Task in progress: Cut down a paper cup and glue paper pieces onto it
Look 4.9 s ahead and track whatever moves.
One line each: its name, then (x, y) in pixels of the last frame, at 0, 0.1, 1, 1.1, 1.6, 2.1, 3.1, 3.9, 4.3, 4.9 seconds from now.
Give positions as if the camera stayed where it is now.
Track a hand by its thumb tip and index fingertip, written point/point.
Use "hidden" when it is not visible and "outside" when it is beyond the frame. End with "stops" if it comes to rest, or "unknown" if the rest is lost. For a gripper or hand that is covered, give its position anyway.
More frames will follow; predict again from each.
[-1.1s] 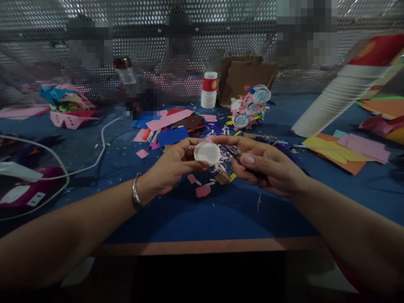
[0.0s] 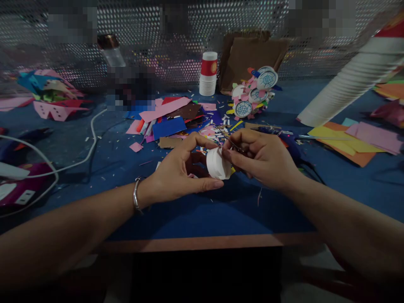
white paper cup base (wider): (223, 162) (224, 163) (232, 147) (231, 151) (225, 191) stops
white paper cup base (smaller): (213, 164) (215, 166) (215, 159) (211, 154) (203, 157) (198, 160) stops
dark-handled scissors: (235, 146) (237, 147) (251, 135) (252, 137) (237, 162) (242, 155) (237, 155) (233, 156) hidden hidden
brown cardboard piece: (169, 142) (169, 142) (169, 142) (169, 142) (169, 142) (169, 142) (171, 130) (191, 151) (209, 169) (214, 197)
left hand: (226, 189)/(213, 152) (225, 190)/(214, 155) (219, 172)/(212, 143) (213, 164)/(211, 137) (204, 157)/(207, 143) (179, 126)/(181, 123) (177, 136)/(167, 135) (207, 153)/(194, 155) (213, 158)/(204, 167) (238, 175)/(211, 182)
right hand: (219, 156)/(226, 153) (220, 156)/(229, 157) (232, 140)/(238, 145) (232, 143)/(238, 147) (222, 173)/(232, 174) (225, 163)/(232, 165) (229, 162)/(234, 158) (230, 160)/(240, 155) (217, 164)/(220, 159) (209, 188)/(227, 188)

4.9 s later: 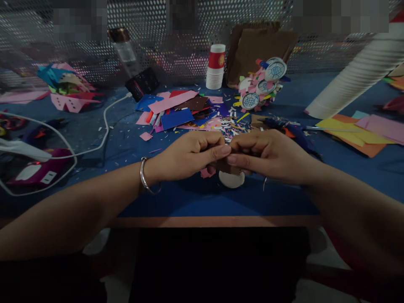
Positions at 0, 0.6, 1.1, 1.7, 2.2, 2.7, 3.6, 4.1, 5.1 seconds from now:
brown cardboard piece: (226, 163) (226, 156) (233, 155) (226, 146) (233, 142) (205, 130) (216, 130) (224, 146) (204, 136)
brown cardboard offcut: hidden hidden hidden hidden (256, 146) (291, 103) (260, 118) (260, 118) hidden
left hand: (246, 153)/(219, 164) (244, 137)/(224, 151) (254, 142)/(226, 159) (245, 153)/(224, 158) (253, 147)/(228, 165) (211, 122)/(211, 130) (228, 134)/(208, 140) (250, 154)/(225, 160) (214, 144)/(212, 137)
right hand: (218, 166)/(234, 169) (221, 151)/(240, 163) (219, 169)/(234, 176) (219, 170)/(234, 170) (226, 169)/(235, 169) (252, 127)/(245, 134) (218, 144)/(226, 150) (225, 159)/(240, 166) (237, 125)/(234, 126)

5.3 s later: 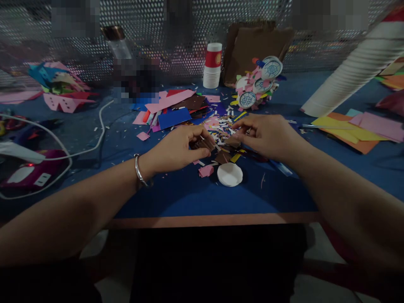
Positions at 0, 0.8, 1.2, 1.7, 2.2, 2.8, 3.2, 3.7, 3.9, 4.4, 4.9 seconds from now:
dark-handled scissors: (250, 153) (250, 153) (246, 151) (244, 149) (241, 147) (242, 141) (243, 129) (239, 135) (238, 136) (228, 134) (226, 132)
brown cardboard piece: (205, 145) (224, 144) (219, 140) (212, 132) (206, 128) (211, 134) (212, 131) (211, 132) (212, 132) (214, 137) (215, 138)
left hand: (212, 153)/(216, 148) (220, 144)/(218, 127) (219, 142)/(215, 139) (216, 135)/(210, 135) (217, 133)/(210, 132) (222, 135)/(213, 138) (219, 133)/(211, 135) (217, 131)/(209, 129) (216, 132)/(209, 129) (225, 137)/(208, 135) (231, 136)/(223, 136)
right hand: (234, 135)/(232, 131) (227, 136)/(228, 135) (222, 135)/(226, 135) (227, 140)/(229, 142) (241, 151)/(242, 153) (238, 132)/(242, 136) (239, 125)/(246, 124) (233, 131)/(228, 124) (228, 132)/(227, 133) (214, 139)/(229, 143) (214, 137)/(231, 146)

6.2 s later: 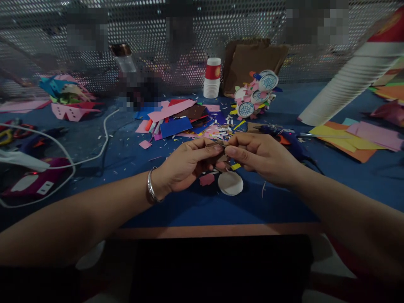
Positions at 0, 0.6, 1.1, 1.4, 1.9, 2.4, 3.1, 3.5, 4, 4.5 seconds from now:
left hand: (227, 146)/(219, 152) (227, 147)/(219, 153) (234, 147)/(221, 151) (237, 149)/(220, 153) (237, 147)/(223, 149) (221, 134)/(214, 140) (238, 152)/(216, 153) (244, 152)/(216, 164) (240, 150)/(216, 154) (236, 143)/(223, 146)
right hand: (217, 150)/(229, 158) (216, 154)/(228, 160) (215, 153)/(226, 157) (216, 153)/(229, 159) (215, 152)/(227, 160) (221, 141)/(237, 156) (219, 148)/(231, 152) (220, 150)/(231, 155) (223, 147)/(234, 154) (221, 147)/(232, 153)

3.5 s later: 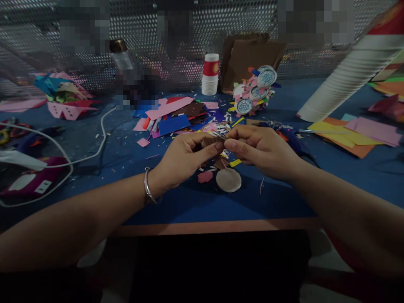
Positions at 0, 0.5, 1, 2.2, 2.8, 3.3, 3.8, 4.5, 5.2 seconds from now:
brown cardboard piece: (211, 144) (212, 138) (212, 138) (213, 136) (212, 146) (211, 145) (212, 148) (213, 142) (214, 148)
left hand: (241, 148)/(214, 161) (237, 146)/(214, 150) (233, 139)/(221, 143) (232, 137)/(218, 144) (234, 153)/(218, 156) (231, 147)/(217, 148) (234, 145)/(217, 151) (230, 137)/(216, 142) (237, 146)/(219, 153)
right hand: (217, 147)/(228, 152) (220, 143)/(232, 151) (219, 143)/(229, 150) (221, 137)/(235, 146) (216, 148)/(229, 156) (218, 146)/(231, 154) (217, 148)/(230, 156) (218, 142)/(229, 150) (217, 147)/(228, 155)

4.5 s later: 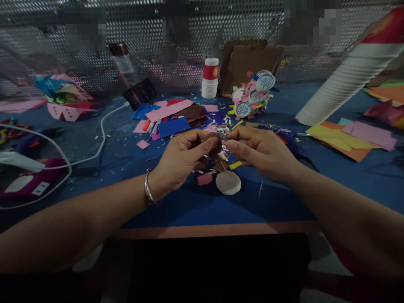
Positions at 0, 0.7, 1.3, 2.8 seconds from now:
dark-handled scissors: (225, 141) (223, 143) (226, 142) (231, 155)
brown cardboard piece: (213, 145) (214, 151) (216, 149) (201, 143)
left hand: (230, 140)/(216, 145) (237, 149)/(218, 156) (236, 143)/(218, 152) (209, 135)/(211, 143)
right hand: (218, 145)/(229, 153) (217, 150)/(227, 158) (220, 148)/(232, 159) (230, 157)/(237, 155)

